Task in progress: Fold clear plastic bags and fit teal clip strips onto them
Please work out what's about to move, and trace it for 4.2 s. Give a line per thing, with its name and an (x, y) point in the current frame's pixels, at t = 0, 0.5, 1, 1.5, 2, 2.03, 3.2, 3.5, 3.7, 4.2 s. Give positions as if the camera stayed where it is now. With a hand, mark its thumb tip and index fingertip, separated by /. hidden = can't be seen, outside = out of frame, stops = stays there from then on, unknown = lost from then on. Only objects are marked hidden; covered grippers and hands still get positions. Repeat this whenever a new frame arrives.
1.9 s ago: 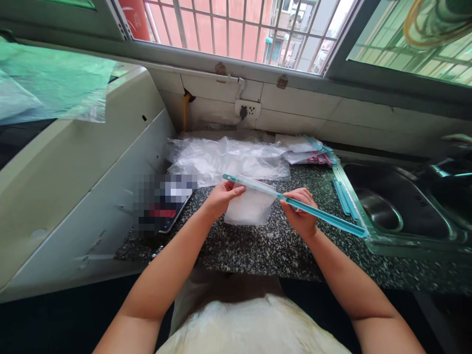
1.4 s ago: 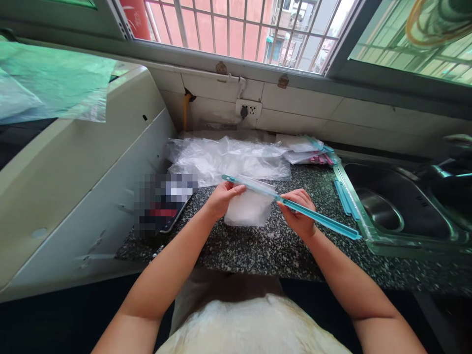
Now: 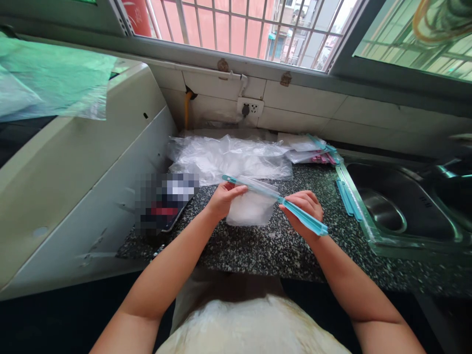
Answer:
teal clip strip: (277, 198) (266, 193) (260, 194) (259, 192) (255, 189) (255, 189) (252, 188) stops
right hand: (280, 204)/(284, 202) (281, 204)/(281, 200) (280, 203)/(278, 198) (280, 203)/(278, 197) (278, 202)/(276, 197) (278, 201)/(276, 197) (272, 202)/(269, 198) stops

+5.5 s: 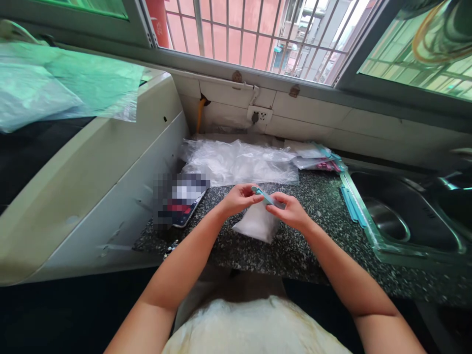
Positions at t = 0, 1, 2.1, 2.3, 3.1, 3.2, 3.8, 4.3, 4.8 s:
teal clip strip: (265, 197) (267, 197) (264, 186) (260, 180) (264, 176) (264, 177) (273, 168) stops
small folded clear plastic bag: (257, 220) (264, 220) (263, 205) (263, 196) (267, 194) (267, 194) (274, 190) stops
right hand: (266, 206)/(266, 205) (271, 204)/(268, 205) (271, 191)/(270, 192) (270, 185)/(268, 185) (273, 180)/(270, 181) (273, 181)/(270, 181) (284, 173)/(280, 174) stops

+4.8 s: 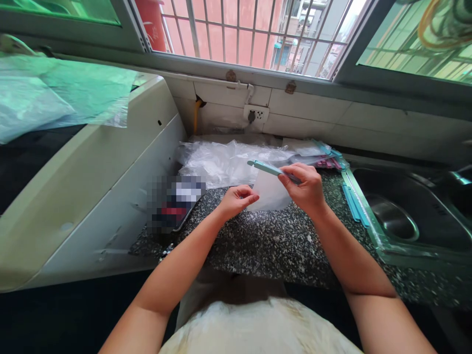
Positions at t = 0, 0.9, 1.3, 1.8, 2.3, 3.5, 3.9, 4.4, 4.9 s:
teal clip strip: (268, 169) (276, 163) (280, 160) (279, 161) (260, 177) (249, 177) (247, 175) (246, 173) (242, 169)
small folded clear plastic bag: (270, 192) (274, 188) (277, 185) (277, 185) (262, 193) (256, 197) (254, 191) (254, 189) (252, 186)
left hand: (261, 197)/(256, 201) (260, 196)/(252, 202) (264, 199)/(254, 204) (263, 199)/(253, 207) (259, 193)/(254, 198) (240, 178)/(236, 183) (238, 177)/(234, 182) (237, 175)/(232, 177) (233, 173)/(228, 175)
right hand: (280, 174)/(277, 173) (286, 169)/(283, 169) (290, 167)/(287, 167) (289, 167)/(287, 167) (272, 181)/(269, 181) (268, 186)/(271, 179) (269, 185)/(273, 190) (267, 185)/(273, 189) (269, 191)/(272, 195)

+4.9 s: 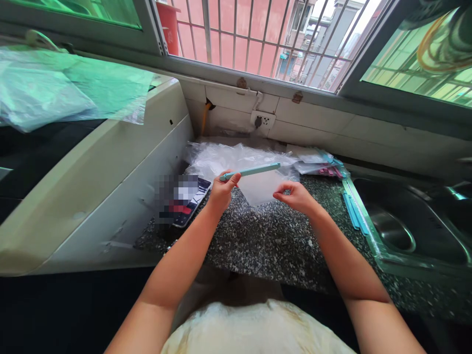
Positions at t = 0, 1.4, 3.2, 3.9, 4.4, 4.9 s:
teal clip strip: (251, 171) (263, 187) hidden (326, 158) stops
small folded clear plastic bag: (259, 188) (264, 194) (312, 157) (309, 161) stops
crinkled clear plastic bag: hidden hidden hidden (231, 167) (231, 167) (229, 157)
left hand: (241, 174)/(236, 176) (259, 190)/(254, 189) (295, 144)/(294, 142) (230, 135)/(230, 137) (218, 147)/(221, 147) (213, 141)/(214, 143)
right hand: (273, 194)/(276, 198) (282, 188)/(278, 187) unknown

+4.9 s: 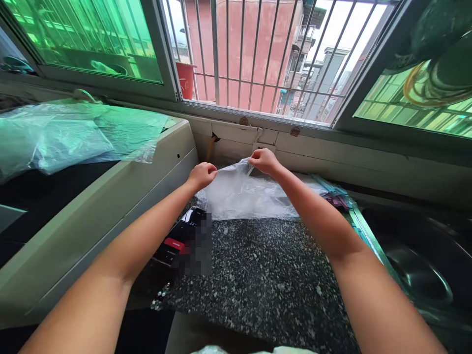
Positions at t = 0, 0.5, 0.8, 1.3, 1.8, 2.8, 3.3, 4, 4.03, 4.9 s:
crinkled clear plastic bag: (231, 187) (261, 187) (289, 207) (289, 252) (278, 270) (279, 281) (273, 303) (269, 251) stops
left hand: (216, 172)/(217, 174) (220, 191)/(222, 192) (244, 229)/(245, 227) (250, 248)/(250, 250) (238, 254)/(238, 256) (239, 338)/(241, 340) outside (252, 226)/(247, 229) (251, 224)/(248, 228) (240, 265)/(238, 265)
right hand: (250, 161)/(249, 163) (304, 162)/(305, 167) (348, 215)/(346, 220) (351, 284)/(350, 285) (332, 312)/(337, 322) outside/(332, 348) outside (311, 263)/(313, 269) (310, 261)/(312, 267) (297, 288)/(303, 277)

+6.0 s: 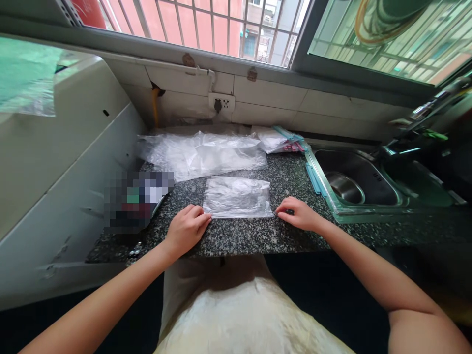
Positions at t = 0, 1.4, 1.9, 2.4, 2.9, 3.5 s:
crinkled clear plastic bag: (237, 198) (237, 203) (237, 203) (237, 203) (237, 215) (233, 223)
left hand: (210, 218)/(209, 218) (221, 224)/(222, 222) (235, 232)/(233, 233) (244, 225)/(240, 230) (222, 231)/(221, 232) (202, 233)/(209, 234)
right hand: (278, 212)/(278, 215) (252, 187)/(252, 186) (251, 181)/(250, 182) (236, 182)/(236, 181) (251, 193)/(250, 195) (260, 208)/(258, 208)

